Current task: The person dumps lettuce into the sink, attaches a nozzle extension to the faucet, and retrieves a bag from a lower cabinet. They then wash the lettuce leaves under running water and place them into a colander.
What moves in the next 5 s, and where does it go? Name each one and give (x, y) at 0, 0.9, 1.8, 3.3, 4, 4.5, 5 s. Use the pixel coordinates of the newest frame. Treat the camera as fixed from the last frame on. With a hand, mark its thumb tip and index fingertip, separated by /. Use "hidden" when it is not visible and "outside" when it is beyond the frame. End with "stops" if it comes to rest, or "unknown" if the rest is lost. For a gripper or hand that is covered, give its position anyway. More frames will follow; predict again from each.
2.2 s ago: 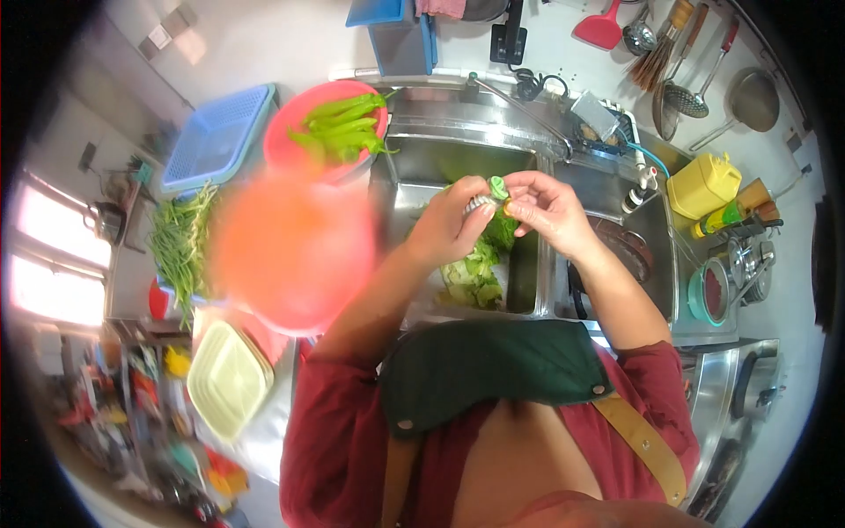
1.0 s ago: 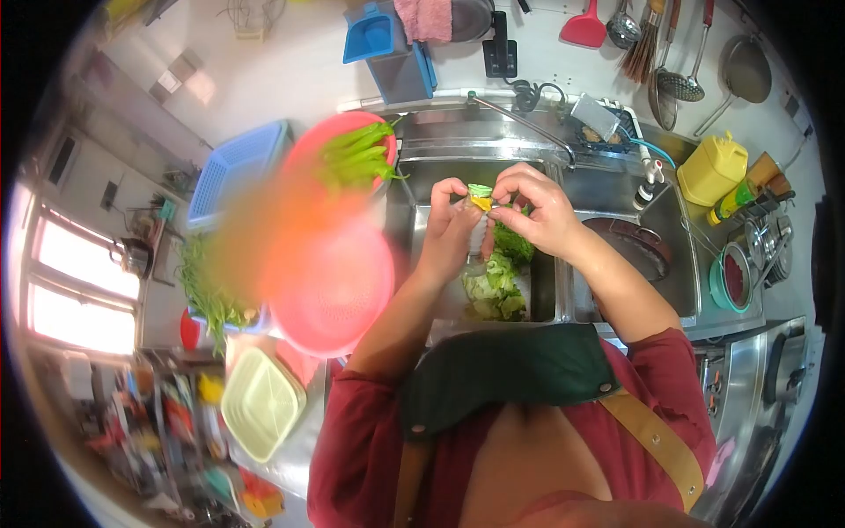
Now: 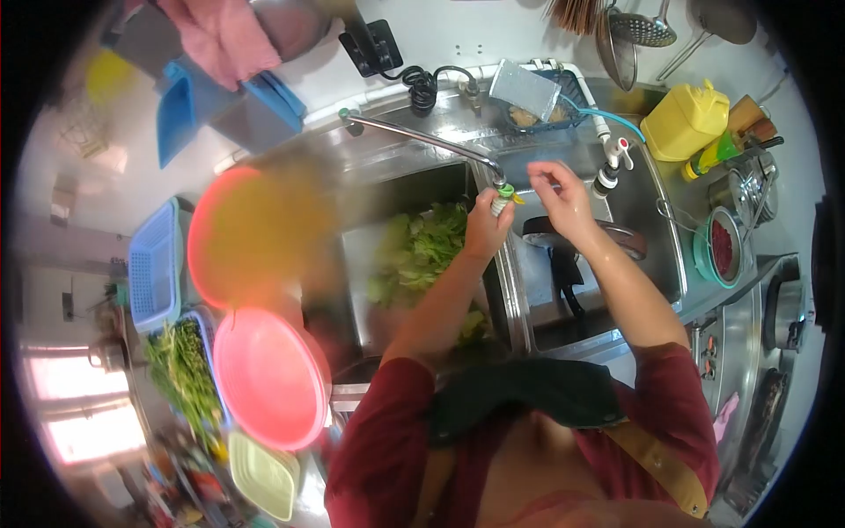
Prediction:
white and green faucet nozzle extension: (502, 199) (503, 180) (502, 179) (508, 176) stops
left hand: (509, 206)/(493, 193) (513, 185)/(495, 175) (516, 179)/(503, 173) (531, 188)/(523, 175) (522, 181)/(495, 160) (515, 178)/(492, 158) (514, 177)/(490, 156)
right hand: (532, 184)/(530, 169) (485, 149)/(491, 146) (513, 184)/(524, 196) (507, 158)/(516, 147) (520, 184)/(526, 173) (520, 171)/(521, 183) (522, 166)/(526, 174)

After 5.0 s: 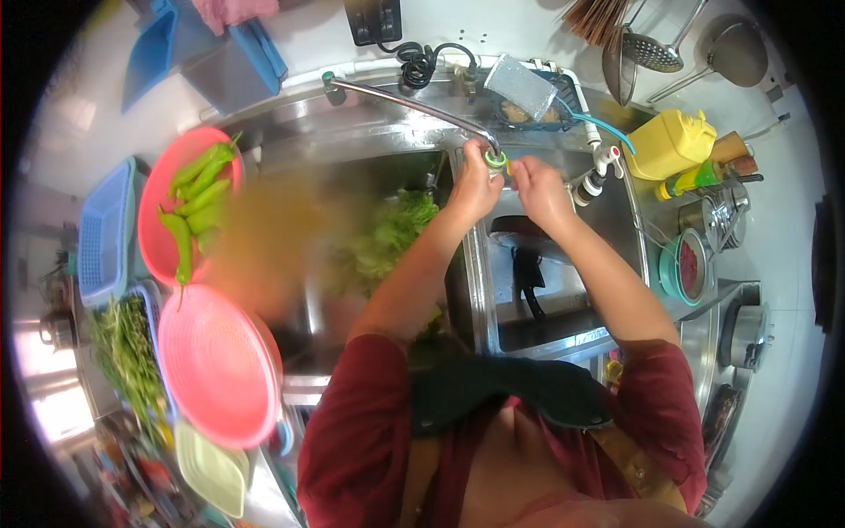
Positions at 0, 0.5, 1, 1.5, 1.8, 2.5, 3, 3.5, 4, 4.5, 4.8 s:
white and green faucet nozzle extension: (495, 162) (484, 177) (484, 181) (483, 179) (478, 189) (474, 196) (470, 200) (478, 188) (453, 218) stops
left hand: (502, 171)/(481, 146) (474, 218)/(443, 172) (344, 389)/(334, 375) (333, 425)/(322, 414) (333, 429)/(319, 419) (332, 435)/(323, 427) (333, 443)/(327, 434) (334, 448)/(327, 441) (331, 445)/(325, 441) (316, 445)/(310, 439) (325, 460)/(318, 455)
right hand: (516, 160)/(517, 169) (509, 169)/(508, 182) (505, 182)/(514, 179) (509, 171)/(504, 183) (501, 180)/(504, 179) (494, 192)/(504, 185) (496, 188)/(494, 198) (499, 182)/(507, 181) (479, 205)/(477, 206) (471, 212)/(486, 213) (479, 202)/(468, 216)

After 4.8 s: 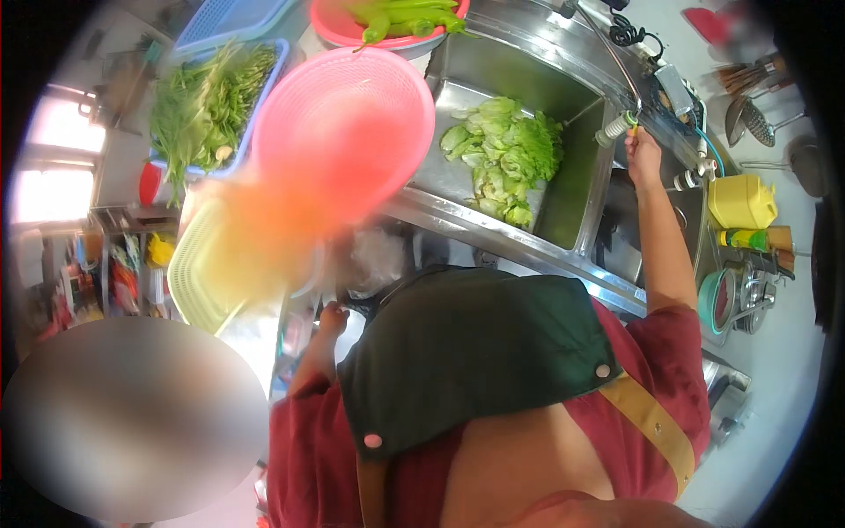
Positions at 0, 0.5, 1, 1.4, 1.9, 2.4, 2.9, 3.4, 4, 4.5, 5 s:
white and green faucet nozzle extension: (617, 128) (610, 128) (580, 120) (547, 104) stops
long chrome faucet spout: (613, 53) (608, 53) (588, 52) (570, 45) stops
stainless steel cabinet door: hidden hidden hidden (332, 491) (332, 491) (332, 498) (319, 496) (285, 449) (282, 450) (281, 457) (293, 474)
red plastic bag: hidden hidden hidden hidden hidden hidden hidden (330, 491) (330, 493) (351, 489) (347, 504)
left hand: (347, 312)/(340, 305) (346, 305)/(343, 303) (367, 318)/(363, 316) (397, 389)/(390, 388) (384, 485)/(379, 487) outside (363, 518)/(355, 511) (334, 483)/(337, 485) (340, 497)/(339, 499) (358, 498)/(354, 496) (362, 516)/(357, 516)
right hand: (640, 127)/(629, 131) (629, 128)/(624, 125) (600, 99)/(598, 102) (567, 137)/(564, 135) (365, 398)/(356, 395) (352, 467)/(348, 468) (330, 487)/(325, 484) (277, 455)/(263, 448) (275, 452)/(260, 437) (275, 452)/(262, 443) (292, 474)/(279, 467)

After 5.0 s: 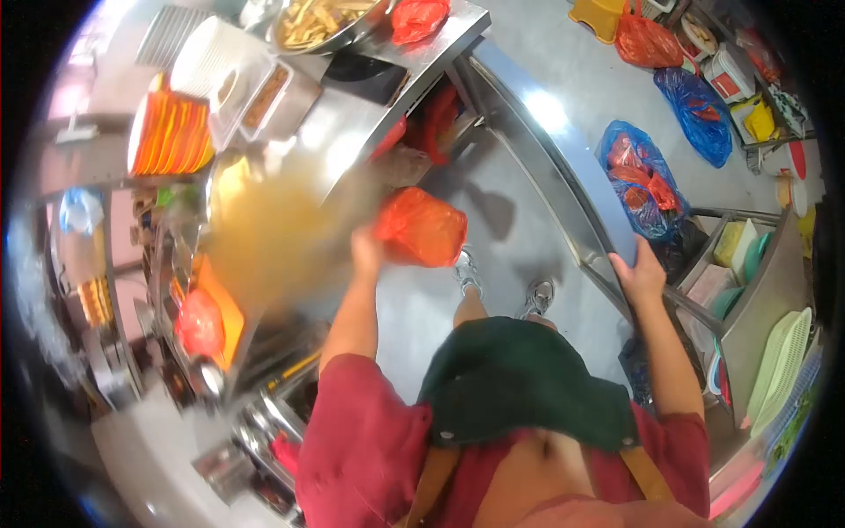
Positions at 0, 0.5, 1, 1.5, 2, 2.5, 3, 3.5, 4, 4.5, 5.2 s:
stainless steel cabinet door: (548, 172) (455, 151) stops
red plastic bag: (421, 228) (282, 473) outside outside outside outside outside outside outside hidden (668, 527)
bunch of leafy green lettuce: hidden hidden hidden hidden hidden (634, 525) outside outside (663, 525) (675, 516) (675, 516)
left hand: (376, 238)/(376, 227) (296, 465)/(279, 471) outside outside outside (653, 526)/(654, 512) (658, 526)/(658, 522) outside/(654, 527) outside unknown
right hand: (616, 257)/(638, 236) (351, 478)/(325, 468) outside outside outside outside outside unknown

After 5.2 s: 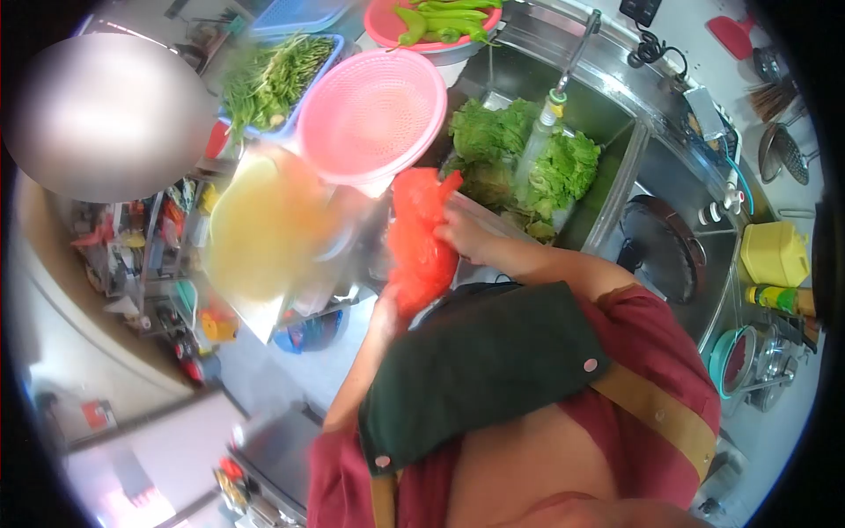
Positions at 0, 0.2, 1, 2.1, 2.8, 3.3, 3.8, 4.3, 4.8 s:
red plastic bag: (420, 240) (366, 272) (253, 283) stops
black-handled kitchen knife: hidden hidden (623, 262) (623, 279) (530, 202) (509, 192) (535, 180) (523, 166) (499, 152)
bunch of leafy green lettuce: (488, 139) (488, 139) (488, 139) (494, 131) (483, 149) (479, 147) (480, 136) (476, 146) (476, 164)
left hand: (400, 278)/(412, 267) (358, 289)/(360, 272) (242, 278)/(242, 288) (498, 198)/(508, 182) (491, 194)/(479, 173) (490, 192)/(476, 178) (489, 138)/(459, 131) (487, 153)/(482, 131) (470, 174)/(455, 157)
right hand: (431, 232)/(418, 217) (393, 302)/(375, 293) (625, 267)/(634, 254) (626, 289)/(629, 287) (529, 196)/(531, 189) (509, 196)/(515, 192) (535, 186)/(545, 183) (527, 179)/(533, 177) (510, 162)/(514, 154)

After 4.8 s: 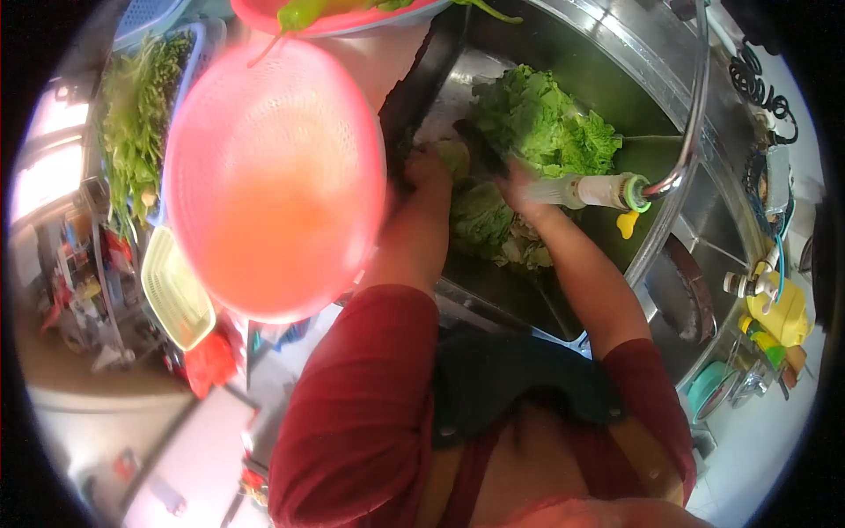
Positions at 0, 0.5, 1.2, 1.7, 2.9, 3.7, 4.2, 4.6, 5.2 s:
black-handled kitchen knife: (481, 149) (456, 151) (540, 156) (515, 137) (655, 334) (637, 289) hidden hidden hidden
bunch of leafy green lettuce: (446, 161) (447, 169) (468, 111) (467, 121) (487, 120) (474, 125) (495, 164) (497, 166) (511, 169)
left hand: (439, 174)/(416, 149) (449, 189)/(422, 155) (467, 129)/(456, 111) (475, 147)/(467, 121) (511, 148)/(504, 107) (505, 184)/(496, 139) (513, 216)/(493, 173) (530, 204)/(517, 180) (545, 205)/(508, 185)
right hand: (499, 178)/(506, 163) (480, 168)/(484, 157) (536, 204)/(545, 198) (522, 168)/(532, 161) (650, 354)/(657, 343) (634, 313)/(637, 313) (579, 288)/(598, 260) (645, 324)/(649, 321) (657, 292)/(655, 284)

